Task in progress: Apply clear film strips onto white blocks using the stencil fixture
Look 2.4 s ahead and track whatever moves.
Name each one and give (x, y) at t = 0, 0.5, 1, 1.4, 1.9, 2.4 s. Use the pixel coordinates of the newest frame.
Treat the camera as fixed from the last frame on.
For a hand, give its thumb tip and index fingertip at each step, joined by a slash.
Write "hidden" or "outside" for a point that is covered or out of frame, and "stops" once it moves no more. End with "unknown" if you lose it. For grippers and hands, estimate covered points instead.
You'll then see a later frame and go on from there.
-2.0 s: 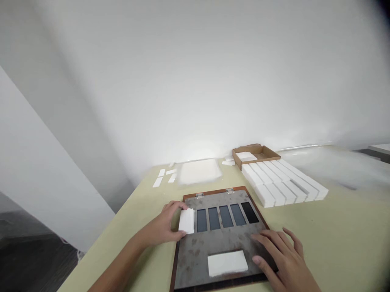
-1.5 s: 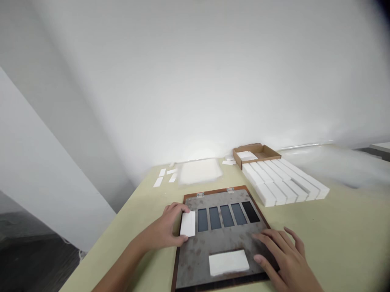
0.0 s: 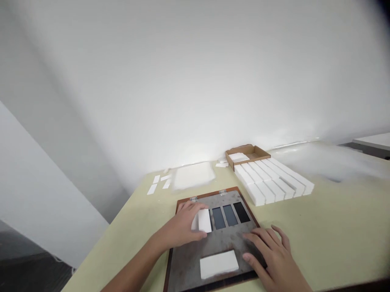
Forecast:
left hand: (202, 237)/(207, 211) (206, 235)/(208, 209) (219, 232)/(221, 206) (231, 229)/(231, 202) (226, 227)/(229, 203) (228, 224)/(231, 203)
right hand: (248, 252)/(246, 239) (248, 251)/(245, 239) (247, 251)/(244, 238) (240, 222)/(235, 212) (233, 218)/(223, 198) (236, 223)/(223, 196)

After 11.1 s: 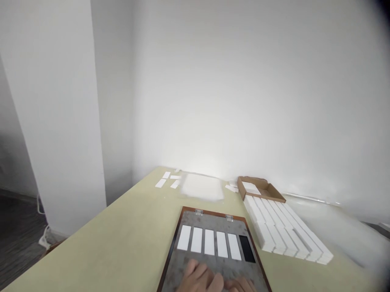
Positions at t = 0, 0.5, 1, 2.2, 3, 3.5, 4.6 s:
hinged metal stencil plate: hidden (217, 228) (218, 189) (215, 185) stops
clear film strip: hidden (183, 255) (183, 255) (183, 255) (187, 244) (187, 244) (189, 248)

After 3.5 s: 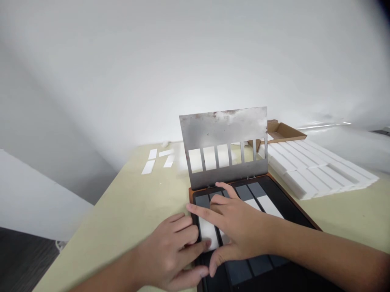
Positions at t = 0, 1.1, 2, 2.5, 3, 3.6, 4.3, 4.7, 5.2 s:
left hand: (206, 268)/(211, 246) (209, 291)/(215, 257) (199, 246)/(209, 237) outside/(214, 255) (199, 274)/(215, 253) (201, 272)/(213, 255) (201, 249)/(209, 254) (200, 248)/(207, 255) (203, 253)/(207, 258)
right hand: (206, 273)/(190, 207) (210, 225)/(198, 213) (204, 261)/(197, 218) (208, 230)/(197, 217) (204, 222)/(202, 202) (209, 224)/(206, 226) (210, 225)/(212, 230) (210, 227)/(211, 230) (210, 228)/(229, 242)

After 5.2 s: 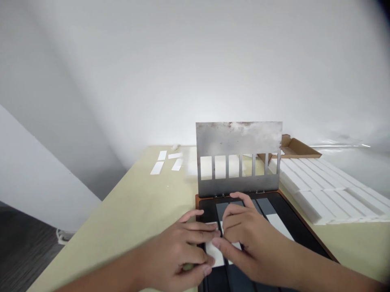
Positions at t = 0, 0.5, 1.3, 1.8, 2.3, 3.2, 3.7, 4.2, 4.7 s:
clear film strip: (233, 251) (233, 251) (233, 251) (233, 251) (233, 251) (233, 251) (235, 244) (233, 238) (233, 234)
left hand: (208, 267)/(212, 274) (207, 277)/(219, 280) (218, 241)/(231, 243) (219, 244)/(233, 242) unknown
right hand: (219, 241)/(237, 259) (243, 245)/(237, 251) (244, 244)/(233, 239) (259, 240)/(233, 235) (260, 238)/(237, 236) (243, 287)/(231, 238) outside/(225, 230) (238, 253)/(225, 228) (241, 243)/(225, 229)

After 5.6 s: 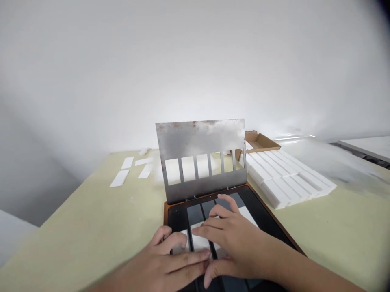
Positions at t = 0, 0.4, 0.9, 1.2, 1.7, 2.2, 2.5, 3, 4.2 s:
clear film strip: (200, 239) (201, 243) (201, 242) (200, 242) (201, 242) (203, 246) stops
left hand: outside/(213, 267) outside/(206, 252) outside/(205, 275) outside/(205, 265) outside/(205, 269) outside/(202, 264) outside/(203, 264) outside/(201, 271) (211, 248)/(220, 241)
right hand: (201, 287)/(192, 236) (198, 267)/(193, 236) (204, 246)/(194, 235) (201, 251)/(193, 229) (202, 241)/(195, 227) (204, 239)/(201, 244) (205, 240)/(201, 246) (216, 229)/(225, 243) (227, 255)/(221, 235)

